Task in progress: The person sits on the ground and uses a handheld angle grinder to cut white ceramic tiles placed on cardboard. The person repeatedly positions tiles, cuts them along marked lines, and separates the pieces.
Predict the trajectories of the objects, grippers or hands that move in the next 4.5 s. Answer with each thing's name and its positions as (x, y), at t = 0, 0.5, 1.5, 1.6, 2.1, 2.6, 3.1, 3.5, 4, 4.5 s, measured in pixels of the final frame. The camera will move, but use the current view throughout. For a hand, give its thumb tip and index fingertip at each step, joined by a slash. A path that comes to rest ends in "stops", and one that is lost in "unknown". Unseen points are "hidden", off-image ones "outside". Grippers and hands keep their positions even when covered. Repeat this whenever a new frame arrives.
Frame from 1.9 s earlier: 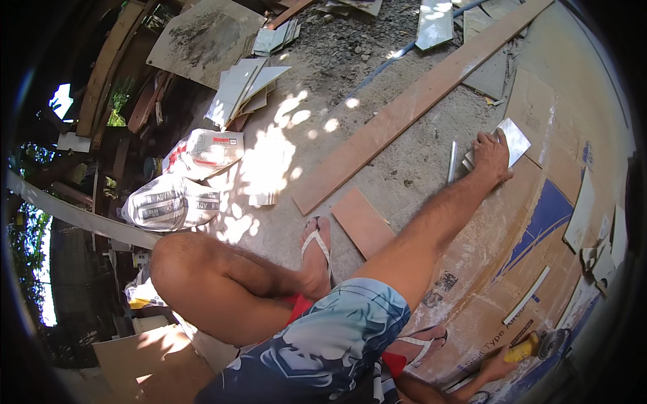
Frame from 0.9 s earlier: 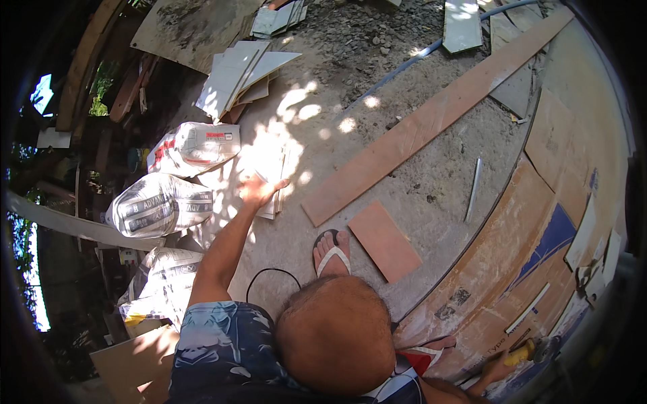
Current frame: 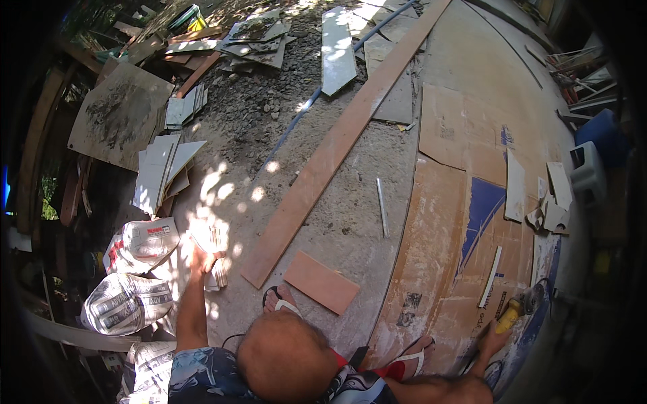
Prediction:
yellow angle grinder: (513, 314) (503, 322) (494, 332) (494, 332) (494, 332) (494, 332) (494, 332) (494, 332) (512, 313) (517, 319)
large white square tile with marked lines: (154, 172) (154, 172) (154, 172) (154, 172) (154, 172) (154, 172) (149, 170) (141, 161) (409, 199) (455, 278)
small notched white tile piece: (209, 238) (206, 233) (210, 240) (210, 237) (207, 255) (207, 255) (207, 255) (207, 255) hidden hidden
narrow white tile strip: (490, 277) (490, 277) (526, 246) (543, 230) hidden hidden hidden hidden hidden hidden
left hand: (220, 250)/(207, 237) (218, 246)/(207, 230) (220, 271)/(193, 264) (222, 268)/(195, 260) (182, 213)/(184, 220) (146, 201)/(151, 207) (146, 190)/(147, 191) (140, 184)/(136, 178) (295, 163)/(300, 150) (439, 230)/(436, 227)
right hand: (494, 320)/(507, 326) (485, 331)/(496, 341) (516, 256)/(513, 258) (541, 248)/(536, 246) (478, 279)/(480, 283) (451, 283)/(459, 288) (462, 283)/(473, 287) (485, 300)/(497, 305) (484, 324)/(498, 332) (476, 322)/(491, 330)

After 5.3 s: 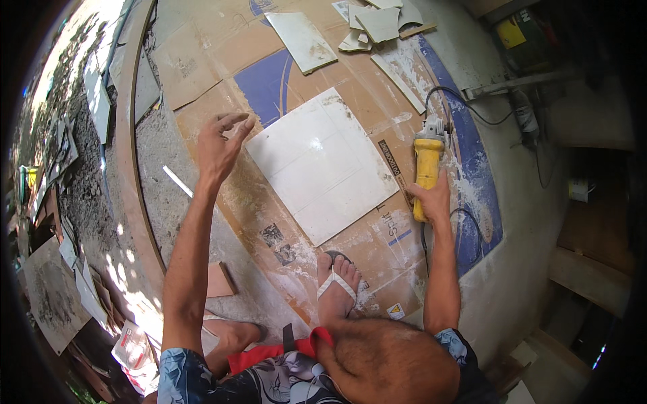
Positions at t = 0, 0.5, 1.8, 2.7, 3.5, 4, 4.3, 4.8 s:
yellow angle grinder: (429, 165) (296, 192) (334, 152) (328, 188) (310, 119) (309, 112) stops
left hand: (253, 125)/(244, 119) (268, 197)/(293, 176) (301, 143)/(314, 141) (347, 164)/(371, 175) (296, 114)/(281, 112) (294, 115)/(290, 120) stops
right hand: (408, 184)/(428, 172) (294, 241)/(305, 196) (319, 196)/(332, 168) (355, 221)/(359, 189) (309, 165)/(323, 143) stops

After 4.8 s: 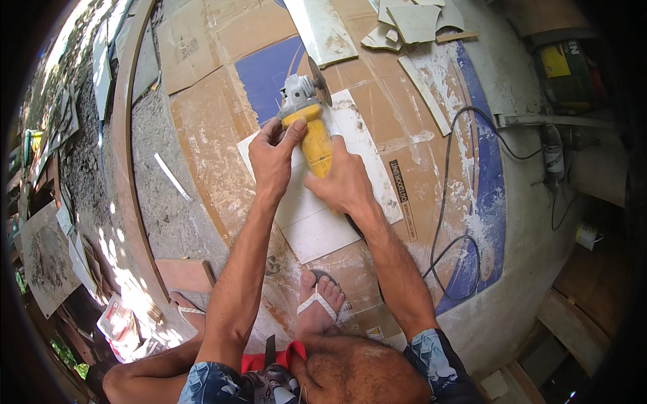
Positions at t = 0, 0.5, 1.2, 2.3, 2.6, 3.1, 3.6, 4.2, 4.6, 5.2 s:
yellow angle grinder: (309, 129) (310, 130) (311, 129) (315, 135) (317, 139) (319, 144) (321, 148) (324, 155) (326, 157) (330, 163)
left hand: (300, 119)/(296, 122) (300, 119)/(296, 121) (301, 120)/(295, 121) (304, 125)/(295, 126) (307, 128)/(296, 128) (310, 132)/(296, 130) (313, 136)/(298, 132) (316, 143)/(302, 139) (318, 147)/(304, 143) (322, 154)/(307, 149)

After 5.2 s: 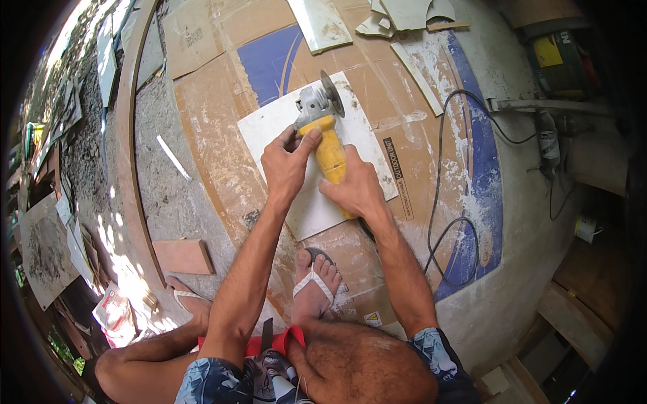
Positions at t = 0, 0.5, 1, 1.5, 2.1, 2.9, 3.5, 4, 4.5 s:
yellow angle grinder: (326, 141) (327, 146) (329, 150) (330, 154) (333, 160) (337, 169) (340, 174) (342, 180) (344, 184)
left hand: (317, 131)/(304, 130) (321, 135)/(306, 135) (323, 140)/(309, 139) (324, 144)/(309, 142) (328, 150)/(312, 149) (331, 159)/(315, 156) (335, 165)/(317, 162) (336, 171)/(317, 165) (339, 176)/(318, 169)
right hand: (325, 183)/(345, 162) (328, 188)/(346, 165) (329, 191)/(348, 170) (330, 195)/(348, 172) (332, 201)/(351, 176) (336, 208)/(354, 184) (339, 214)/(358, 190) (341, 217)/(360, 194) (343, 221)/(362, 198)

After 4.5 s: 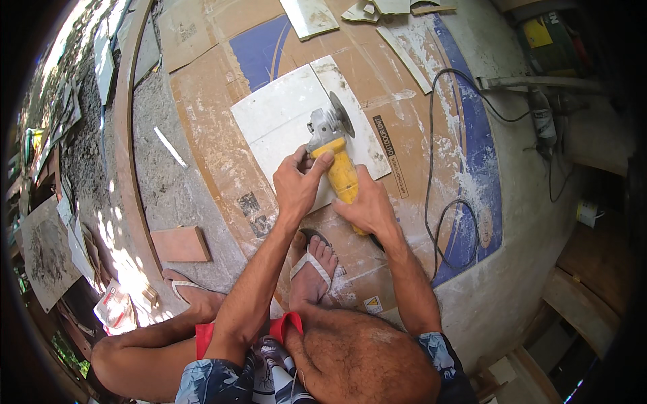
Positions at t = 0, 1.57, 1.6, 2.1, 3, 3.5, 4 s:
yellow angle grinder: (337, 164) (346, 186) (347, 186) (400, 201) (414, 208) (405, 189) (401, 187)
large white square tile with marked lines: (309, 137) (309, 137) (309, 137) (308, 137) (333, 112) (336, 118) (328, 127)
left hand: (331, 154)/(311, 151) (341, 179)/(323, 172) (342, 179)/(323, 172) (298, 207)/(311, 154) (356, 173)/(310, 109) (302, 89)/(289, 60) (316, 200)/(282, 141)
right hand: (337, 201)/(355, 178) (348, 225)/(364, 199) (349, 225)/(364, 199) (379, 242)/(400, 220) (386, 242)/(408, 224) (374, 219)/(395, 204) (373, 217)/(394, 203)

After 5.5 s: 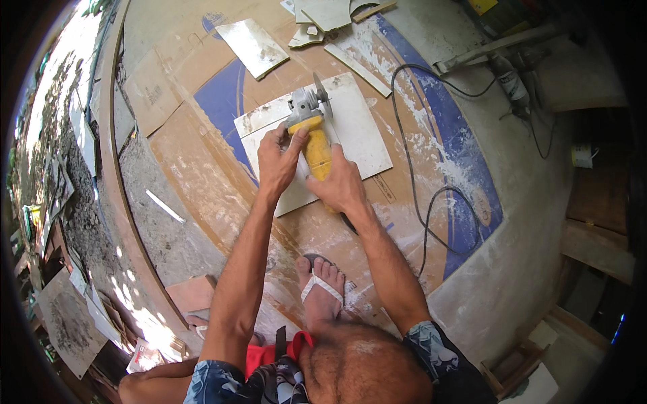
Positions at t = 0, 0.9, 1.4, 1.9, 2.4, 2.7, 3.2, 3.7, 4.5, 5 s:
yellow angle grinder: (313, 139) (313, 136) (313, 135) (313, 135) (314, 136) (313, 136) (316, 138) (319, 143) (320, 148) (323, 152)
left hand: (307, 130)/(293, 129) (303, 126)/(293, 125) (300, 124)/(294, 127) (301, 124)/(294, 126) (302, 125)/(294, 126) (303, 125)/(294, 128) (308, 126)/(295, 133) (310, 130)/(295, 137) (313, 136)/(299, 140) (314, 141)/(299, 145)
right hand: (310, 179)/(331, 156) (309, 175)/(330, 154) (309, 175)/(330, 154) (309, 175)/(329, 155) (310, 176)/(330, 155) (310, 176)/(330, 156) (312, 177)/(332, 157) (315, 180)/(335, 160) (318, 186)/(338, 165) (320, 190)/(339, 171)

